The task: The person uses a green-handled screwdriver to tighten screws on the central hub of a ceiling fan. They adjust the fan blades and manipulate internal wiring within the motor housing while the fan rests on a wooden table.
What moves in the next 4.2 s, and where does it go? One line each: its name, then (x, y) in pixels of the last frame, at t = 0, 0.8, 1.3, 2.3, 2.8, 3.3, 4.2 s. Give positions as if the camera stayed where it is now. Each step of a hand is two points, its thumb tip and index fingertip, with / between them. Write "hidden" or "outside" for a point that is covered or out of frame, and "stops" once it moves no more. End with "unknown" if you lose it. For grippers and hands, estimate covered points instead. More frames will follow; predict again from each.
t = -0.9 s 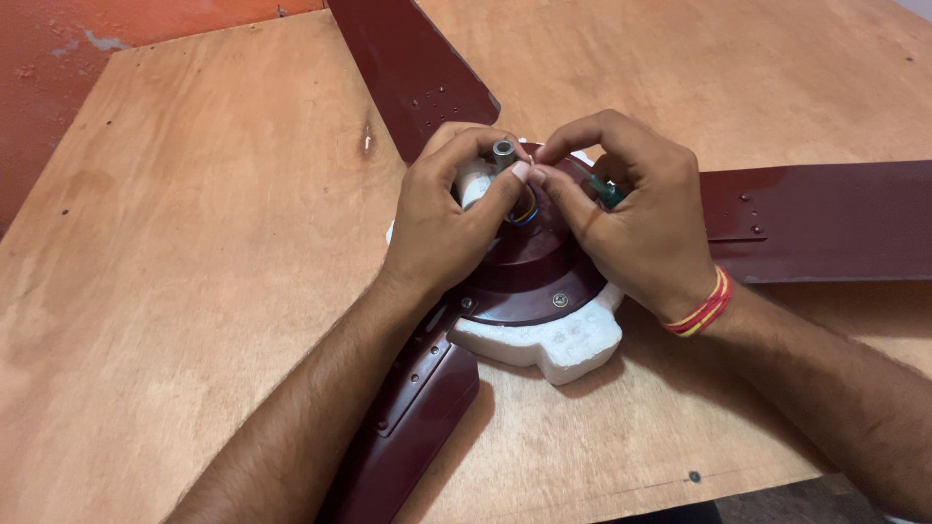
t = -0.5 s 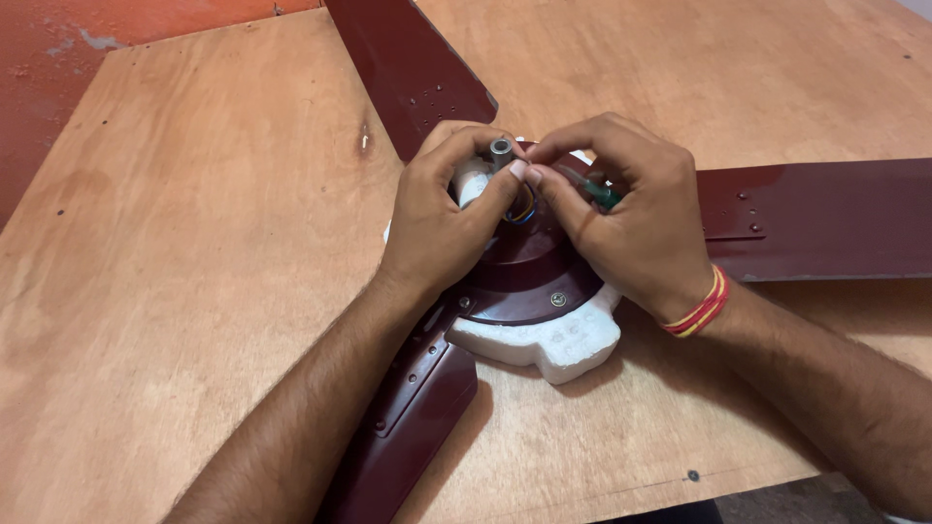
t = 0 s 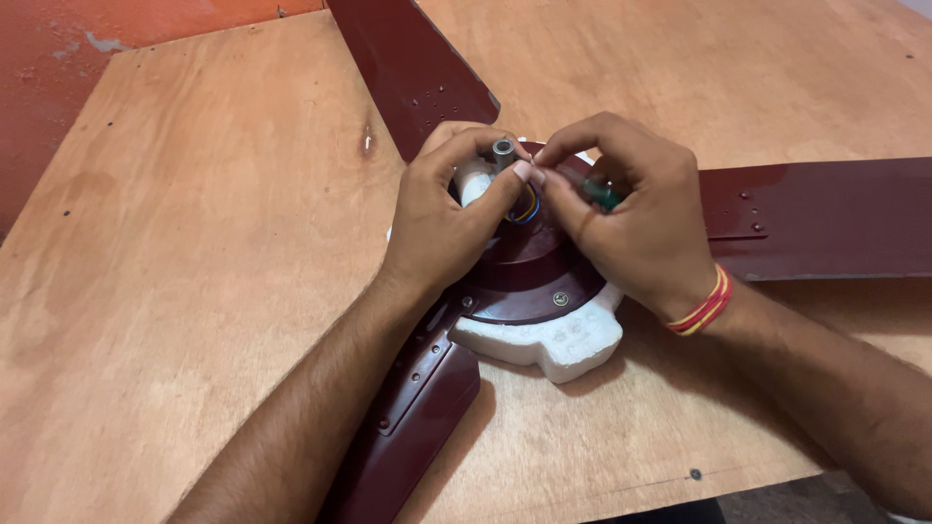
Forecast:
green-handled screwdriver: (601, 194) (604, 190) (619, 184) (608, 181) (603, 183) (595, 190) (592, 187)
right hand: (542, 175)/(548, 155) (543, 166)/(556, 143) (582, 163)/(557, 157) (543, 175)/(539, 152) (541, 170)/(533, 149) (538, 172)/(540, 151) (533, 174)/(534, 153)

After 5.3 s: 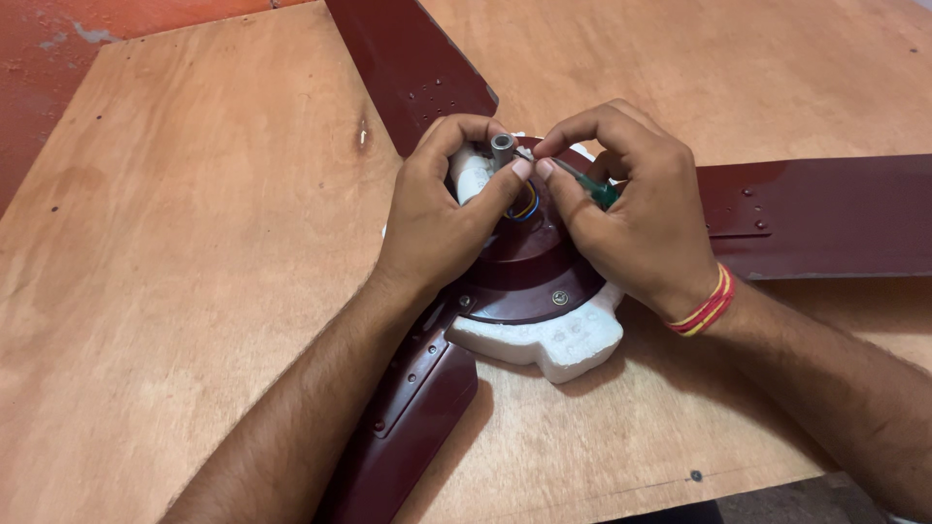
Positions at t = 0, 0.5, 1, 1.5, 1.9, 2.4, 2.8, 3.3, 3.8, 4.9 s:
green-handled screwdriver: (596, 188) (595, 191) (594, 191) (593, 190) (609, 165) (594, 176) (586, 196) (584, 202) (598, 187) (698, 126)
white cylindrical capacitor: (470, 175) (472, 175) (472, 176) (472, 177) (468, 177) (476, 190) (480, 193) (488, 195) (497, 195) (516, 199)
left hand: (523, 167)/(503, 146) (523, 167)/(503, 146) (522, 168)/(503, 146) (523, 171)/(503, 145) (510, 167)/(503, 145) (469, 170)/(502, 145) (471, 169)/(505, 144) (481, 172)/(513, 148) (494, 174)/(512, 148) (494, 170)/(518, 131)
right hand: (549, 168)/(551, 149) (546, 171)/(550, 154) (540, 175)/(543, 155) (536, 174)/(547, 157) (557, 148)/(548, 158) (540, 167)/(545, 156) (535, 178)/(544, 156) (538, 188)/(559, 162) (565, 169)/(557, 146) (687, 149)/(644, 92)

